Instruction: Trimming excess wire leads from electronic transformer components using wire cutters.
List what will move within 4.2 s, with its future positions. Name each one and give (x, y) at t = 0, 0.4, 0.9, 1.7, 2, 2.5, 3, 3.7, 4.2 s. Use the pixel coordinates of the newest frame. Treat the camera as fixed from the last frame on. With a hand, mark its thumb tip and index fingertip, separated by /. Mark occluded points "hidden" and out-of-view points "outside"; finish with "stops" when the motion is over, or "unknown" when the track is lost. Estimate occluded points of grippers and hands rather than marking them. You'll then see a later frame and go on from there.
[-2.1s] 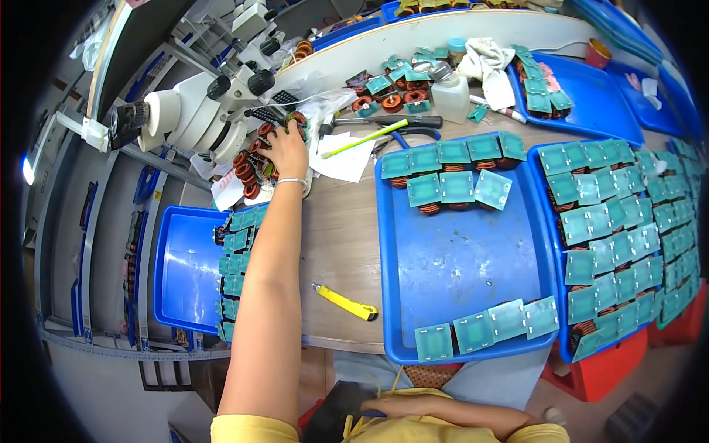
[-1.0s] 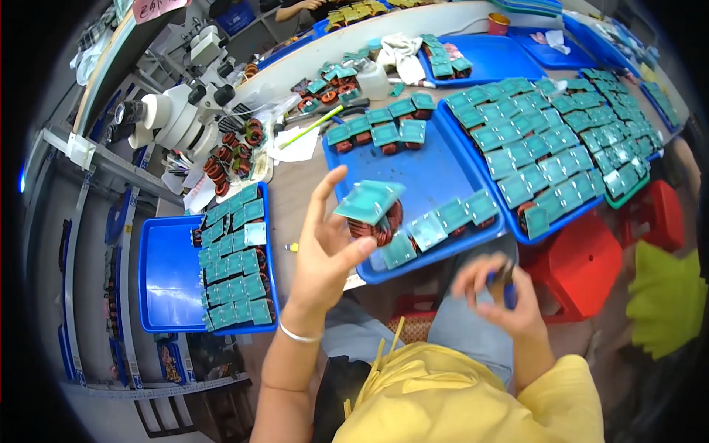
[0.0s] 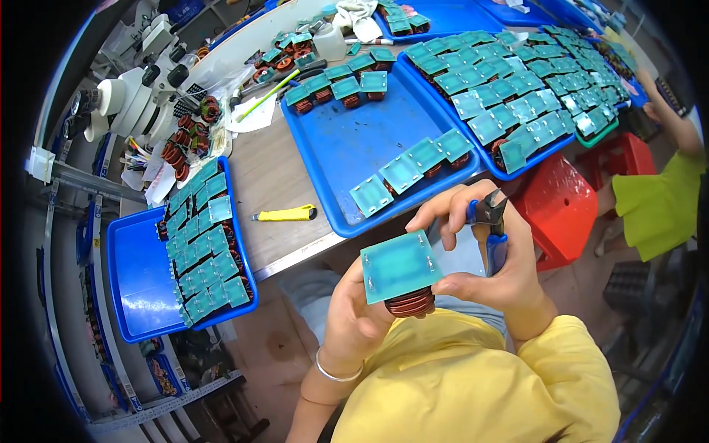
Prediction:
blue-handled wire cutters: (490, 227) (483, 220) (479, 218) (492, 254) (471, 248) (462, 294) (461, 300) (490, 302) (515, 277)
copper coil transformer with green base: (401, 274) (406, 276) (414, 280) (405, 271) (399, 278) (406, 282) (417, 292) (437, 293) (434, 309)
left hand: (370, 311)/(396, 246) (408, 316)/(406, 252) (414, 317)/(395, 261) (380, 293)/(412, 237) (387, 282)/(412, 236) (418, 309)/(405, 243) (446, 321)/(409, 249) (470, 314)/(460, 249) (494, 340)/(482, 262)
right hand: (426, 295)/(448, 225) (418, 284)/(443, 218) (422, 279)/(447, 224) (424, 275)/(454, 229) (445, 283)/(460, 228) (459, 320)/(465, 264) (459, 323)/(477, 278) (479, 328)/(499, 281) (504, 302)/(524, 259)

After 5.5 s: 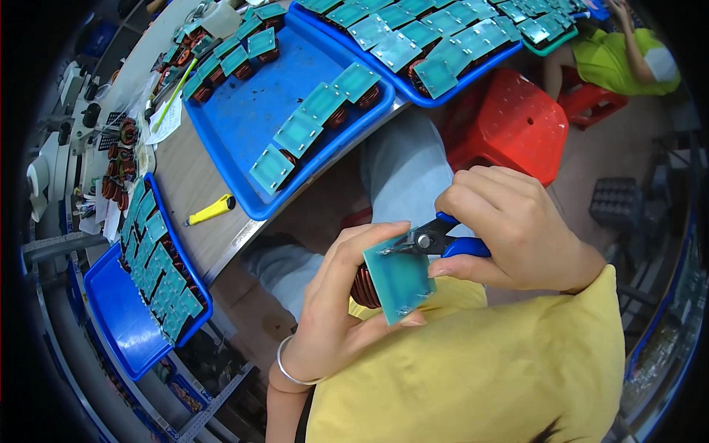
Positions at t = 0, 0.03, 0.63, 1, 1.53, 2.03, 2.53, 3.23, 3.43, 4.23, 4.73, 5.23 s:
blue-handled wire cutters: (438, 239) (437, 239) (442, 236) (451, 228) (422, 195) (462, 179) (322, 67) (269, 19) (281, 78) (346, 121) (339, 147) (396, 128)
copper coil transformer with green base: (393, 278) (394, 278) (400, 273) (404, 257) (316, 249) (226, 188) (258, 193) (237, 181) stops
copper coil transformer with green base: (263, 44) (263, 44) (263, 44) (263, 44) (263, 44) (263, 44) (263, 44) (253, 50) (242, 121) (279, 236) (276, 239) (295, 227)
left hand: (428, 317)/(394, 227) (429, 317)/(396, 228) (431, 307)/(407, 224) (436, 311)/(402, 217) (233, 253)/(340, 206) (242, 193)/(209, 185) (282, 186)/(234, 185) (255, 167)/(196, 149) (273, 155)/(217, 118) (247, 263)/(270, 194) (297, 287)/(293, 203) (290, 268)/(311, 198)
right hand: (431, 272)/(453, 213) (431, 272)/(452, 214) (434, 261)/(454, 212) (440, 260)/(461, 211) (414, 210)/(426, 201) (449, 185)/(454, 172) (312, 85)/(314, 64) (265, 67)/(269, 30) (265, 139)/(268, 77) (298, 223)/(334, 152) (293, 255)/(294, 166) (346, 204)/(362, 146)

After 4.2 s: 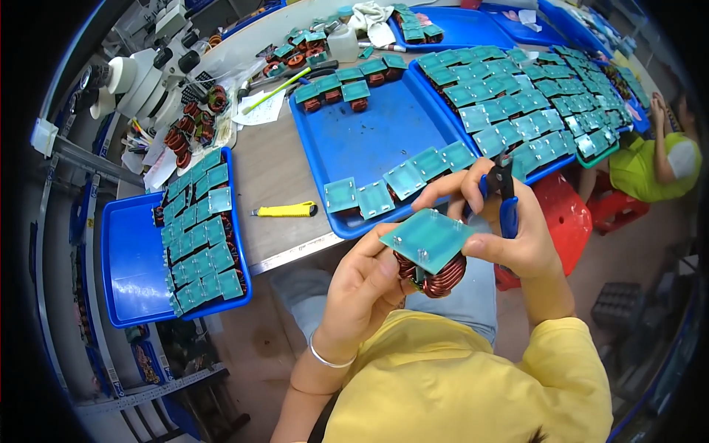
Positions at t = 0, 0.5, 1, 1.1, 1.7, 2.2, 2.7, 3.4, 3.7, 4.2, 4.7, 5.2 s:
blue-handled wire cutters: (503, 194) (488, 206) (509, 205) (512, 208) (512, 200) (495, 224) (497, 215) (501, 236) (465, 268) (472, 285) (484, 284) (494, 287)
copper coil transformer with green base: (428, 248) (415, 250) (420, 247) (420, 245) (437, 247) (408, 249) (415, 241) (403, 243) (400, 250) (411, 270) (429, 269) (465, 265)
left hand: (389, 260)/(406, 218) (424, 288)/(417, 231) (419, 274)/(424, 232) (425, 273)/(425, 227) (402, 253)/(422, 219) (425, 277)/(411, 215) (374, 236)/(420, 216) (376, 274)/(412, 213) (425, 281)/(408, 215) (448, 305)/(409, 228) (464, 302)/(433, 222) (477, 295)/(471, 237)
right hand: (454, 242)/(483, 208) (427, 265)/(449, 206) (463, 243)/(482, 209) (485, 234)/(490, 209) (482, 234)/(481, 200) (440, 257)/(454, 217) (444, 243)/(460, 203) (446, 255)/(460, 217) (456, 301)/(472, 245) (468, 307)/(484, 261) (474, 309)/(496, 257) (477, 308)/(493, 274)

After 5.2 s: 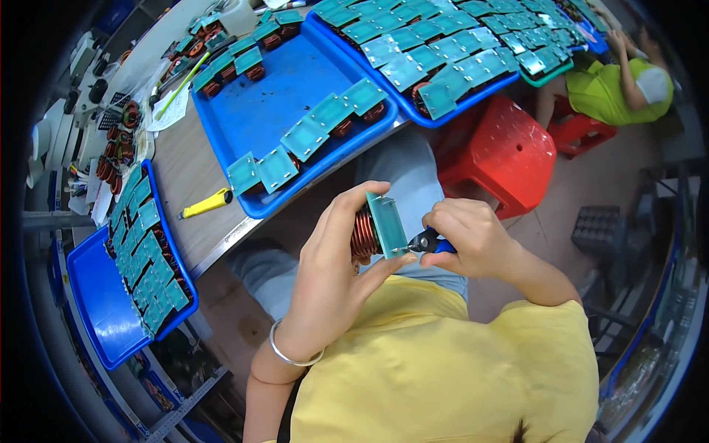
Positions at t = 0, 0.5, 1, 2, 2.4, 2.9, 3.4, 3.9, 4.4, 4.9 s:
blue-handled wire cutters: (433, 243) (430, 254) (425, 262) (439, 229) (435, 223) (434, 233) (446, 219) (351, 72) outside hidden
copper coil transformer with green base: (379, 227) (381, 238) (376, 241) (387, 268) (389, 258) (397, 263) (406, 240) (332, 82) (304, 57) (304, 57)
copper coil transformer with green base: (249, 63) (249, 63) (249, 63) (249, 63) (249, 63) (249, 63) (249, 63) (249, 63) (241, 71) (209, 96)
left hand: (407, 258)/(381, 191) (409, 268)/(383, 194) (407, 276)/(377, 198) (414, 308)/(377, 225) (416, 299)/(374, 217) (421, 301)/(388, 220) (419, 274)/(403, 201) (291, 81)/(264, 62) (261, 72)/(228, 64) (216, 127)/(186, 93)
right hand: (415, 272)/(430, 227) (415, 287)/(438, 231) (412, 292)/(440, 239) (425, 261)/(454, 207) (422, 255)/(447, 208) (416, 267)/(446, 210) (429, 260)/(452, 207) (354, 111)/(336, 66) (387, 4)/outside outside

